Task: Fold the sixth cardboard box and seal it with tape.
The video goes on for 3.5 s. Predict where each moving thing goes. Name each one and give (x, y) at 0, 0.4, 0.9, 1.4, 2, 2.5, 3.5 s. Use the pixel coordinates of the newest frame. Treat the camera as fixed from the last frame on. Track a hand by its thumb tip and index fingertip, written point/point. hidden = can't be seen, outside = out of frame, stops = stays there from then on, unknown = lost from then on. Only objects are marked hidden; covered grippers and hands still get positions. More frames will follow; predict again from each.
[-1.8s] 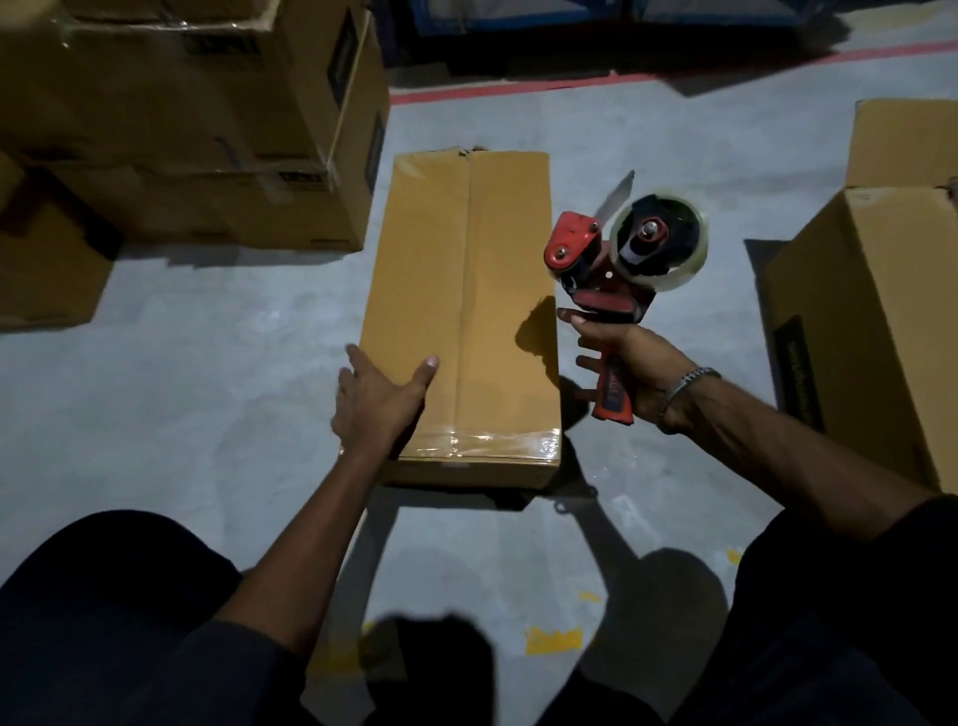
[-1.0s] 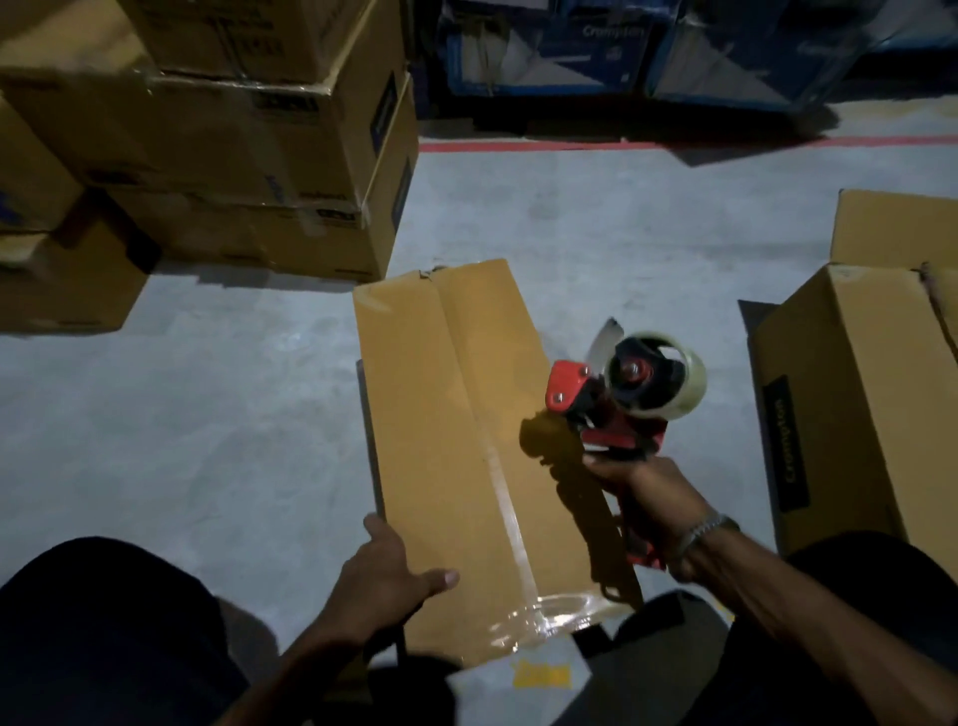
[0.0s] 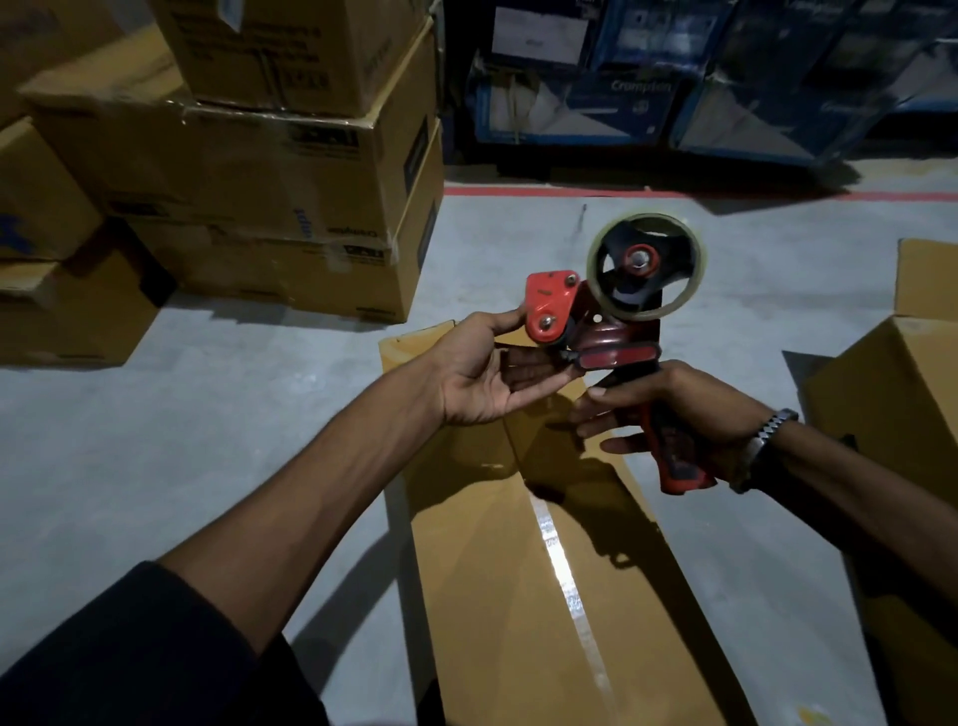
long brown cardboard box: (551, 539) (551, 539) (551, 539) (551, 539) (551, 539) (551, 539) (506, 465)
red tape dispenser gun: (617, 322) (627, 324) (617, 320) (566, 378) (554, 406) (534, 400) (528, 403)
left hand: (536, 318)/(568, 363) (538, 323)/(550, 367) (497, 380)/(506, 374) (458, 361)/(464, 358) (449, 300)/(450, 294) (465, 300)/(464, 290) (479, 320)/(474, 326)
right hand: (594, 402)/(577, 401) (612, 403)/(593, 413) (603, 401)/(582, 395) (551, 438)/(591, 467) (540, 468)/(567, 484) (520, 458)/(548, 473) (523, 468)/(542, 477)

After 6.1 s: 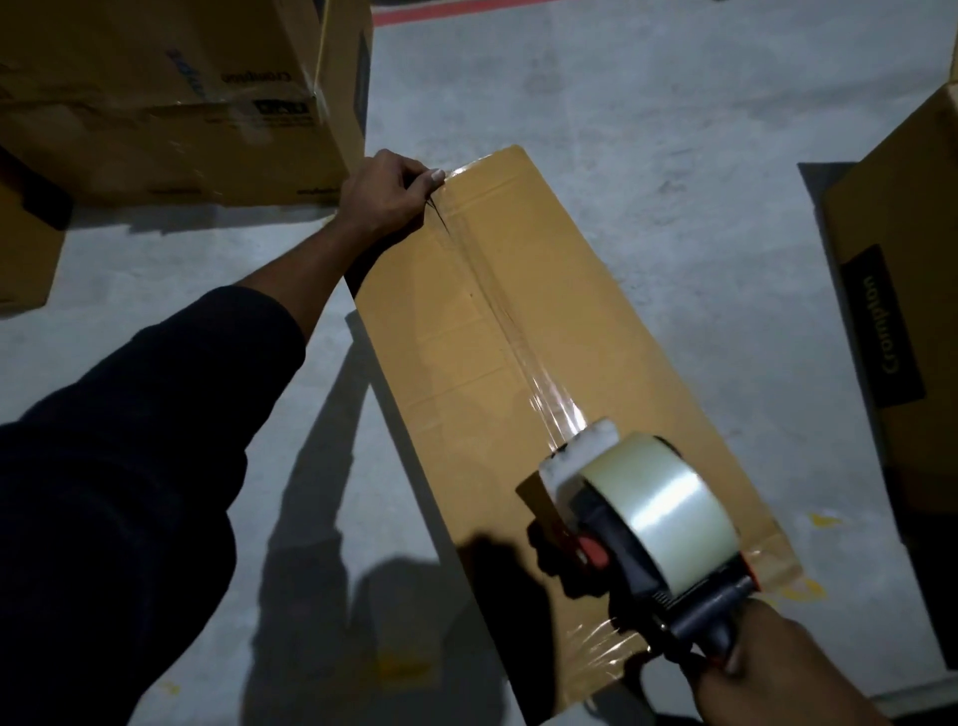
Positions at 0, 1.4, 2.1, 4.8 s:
long brown cardboard box: hidden (543, 401) (552, 432) (544, 425)
red tape dispenser gun: hidden (638, 521) (659, 533) outside

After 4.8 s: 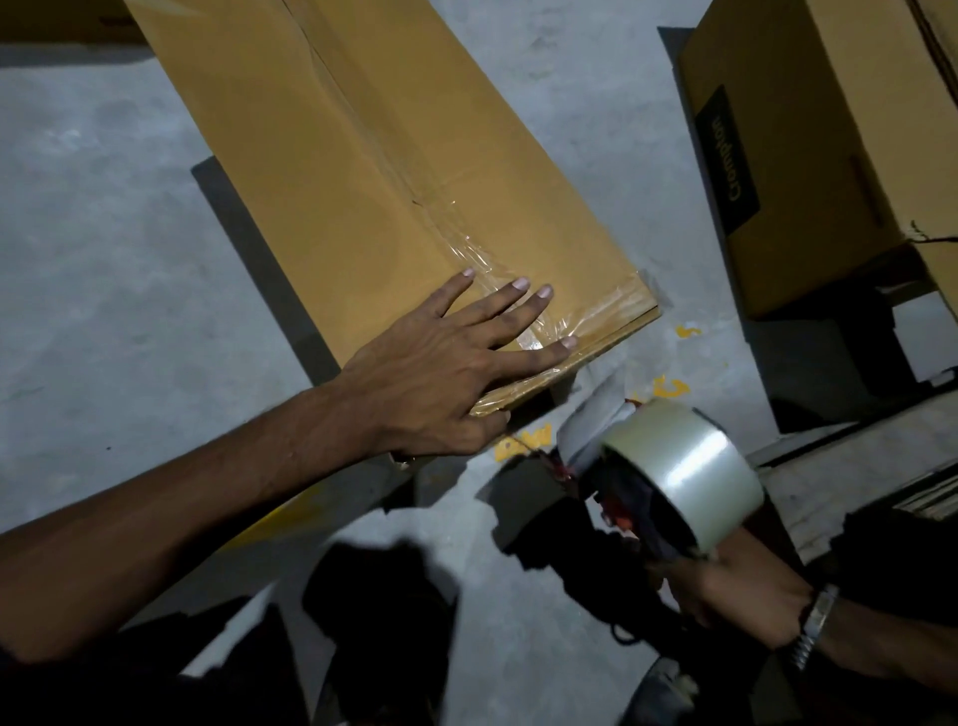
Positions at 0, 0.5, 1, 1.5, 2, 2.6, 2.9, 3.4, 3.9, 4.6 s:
long brown cardboard box: (404, 195) (407, 196) (410, 185) (408, 178) (420, 181) (384, 222) (333, 242) (339, 247) (349, 339) (454, 343)
red tape dispenser gun: (659, 486) (614, 443) (610, 454) (714, 336) (684, 161) (619, 271) (597, 170) (519, 136) (551, 263) outside
left hand: (509, 405)/(568, 331) (506, 413)/(551, 353) (510, 411)/(560, 339) (592, 363)/(570, 301) (522, 380)/(460, 280) (272, 301)/(255, 215) (205, 280)/(219, 204) (291, 171)/(204, 166) (316, 240)/(263, 181) (529, 1)/(548, 137)
right hand: (639, 555)/(698, 599) (580, 539)/(624, 575) (635, 511)/(644, 521) (693, 415)/(690, 431) (647, 248)/(652, 261) (524, 362)/(525, 366) (535, 287)/(546, 267) (442, 245)/(439, 241) (526, 446)/(475, 362) (779, 150)/(766, 116)

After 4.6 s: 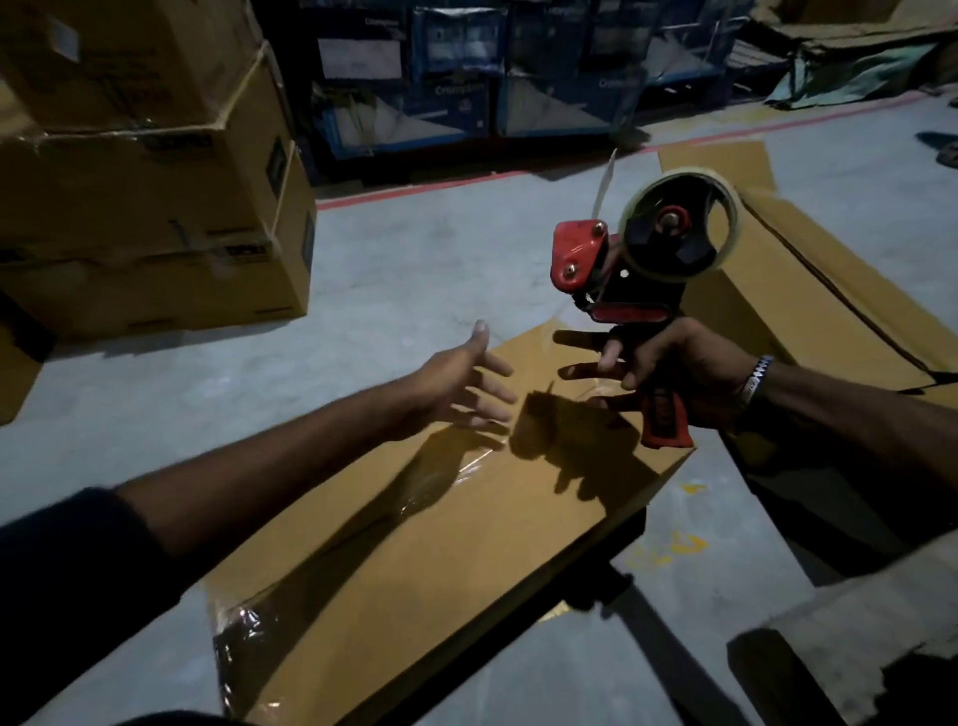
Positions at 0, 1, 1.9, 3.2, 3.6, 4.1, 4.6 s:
long brown cardboard box: (442, 524) (442, 524) (442, 524) (442, 524) (496, 473) (488, 485) (479, 491)
red tape dispenser gun: (644, 277) (664, 338) (650, 325) (647, 351) (644, 351) (632, 354) (675, 388)
left hand: (484, 331)/(511, 384) (589, 356)/(581, 399) (559, 315)/(571, 321) (524, 324)/(523, 317) (569, 337)/(558, 344) (571, 336)/(559, 344) (570, 337)/(547, 356)
right hand: (624, 391)/(603, 379) (670, 436)/(662, 431) (647, 407)/(629, 401) (649, 427)/(633, 425) (649, 427)/(635, 426) (672, 428)/(661, 428) (725, 481)/(704, 478)

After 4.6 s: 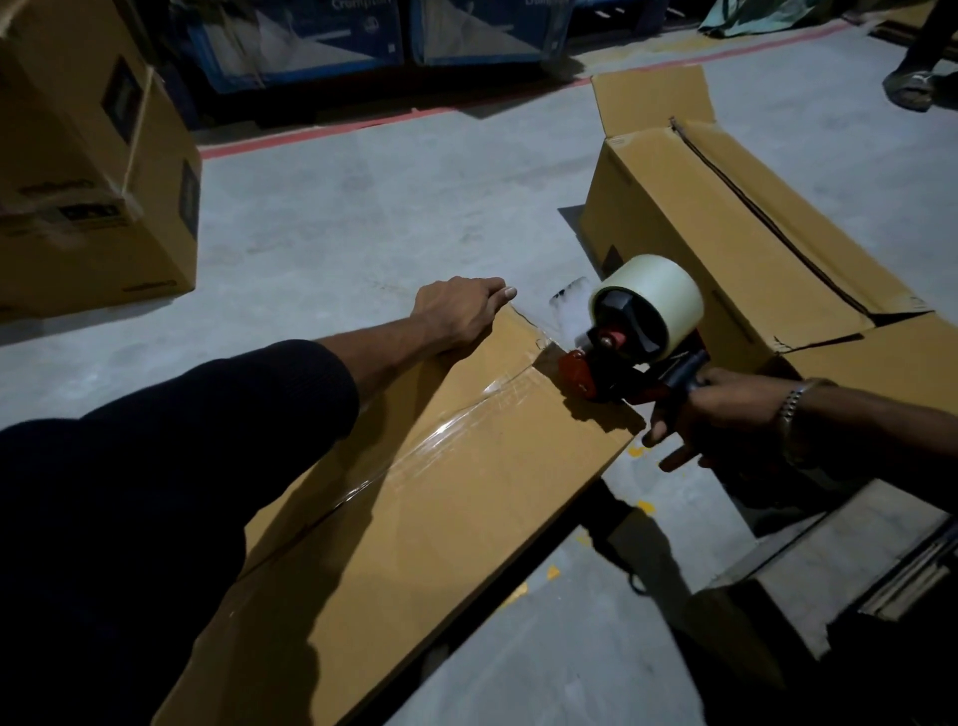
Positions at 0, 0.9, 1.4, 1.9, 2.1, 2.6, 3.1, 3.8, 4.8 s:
long brown cardboard box: (397, 501) (370, 520) (375, 523) (365, 531) (367, 538) (355, 532) (349, 534) (346, 548) (339, 546)
red tape dispenser gun: (629, 341) (697, 415) (716, 430) (716, 432) (719, 437) (713, 453) (687, 463) (692, 462) (688, 502)
left hand: (509, 286)/(485, 309) (511, 293)/(499, 314) (542, 323)/(532, 329) (617, 402)/(604, 412) (616, 402)/(597, 410) (619, 403)/(596, 411) (621, 418)/(599, 415) (620, 418)/(639, 406) (625, 418)/(636, 404)
right hand: (683, 443)/(660, 440) (740, 500)/(747, 531) (744, 562)/(737, 567) (734, 538)/(728, 565) (743, 529)/(739, 563) (736, 556)/(721, 546) (749, 543)/(747, 529) (726, 561)/(715, 542) (715, 591)/(727, 581)

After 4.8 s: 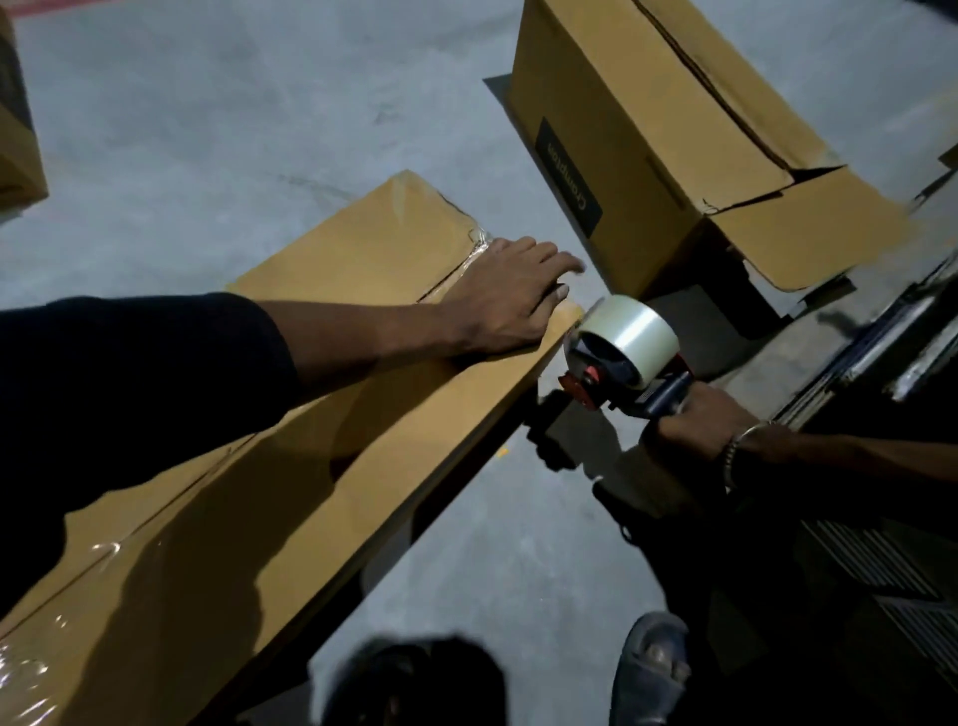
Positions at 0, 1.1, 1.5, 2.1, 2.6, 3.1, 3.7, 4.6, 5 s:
long brown cardboard box: (277, 442) (283, 440) (287, 420) (288, 432) (288, 432) (288, 432) (288, 432) (308, 419) (293, 427)
red tape dispenser gun: (623, 364) (615, 240) (564, 230) (562, 263) (326, 361) stops
left hand: (561, 288)/(572, 275) (587, 334)/(601, 308) (429, 317)/(443, 266) (387, 402)/(388, 328) (268, 379)/(279, 321) (210, 438)/(227, 369) (134, 547)/(88, 466) outside (27, 408)/(44, 426)
right hand: (646, 437)/(656, 428) (607, 304)/(622, 313) (568, 286)/(583, 294) (563, 298)/(583, 302) (374, 390)/(353, 342) (447, 289)/(444, 225) (375, 394)/(340, 325) (377, 223)/(401, 170) (393, 423)/(457, 481)

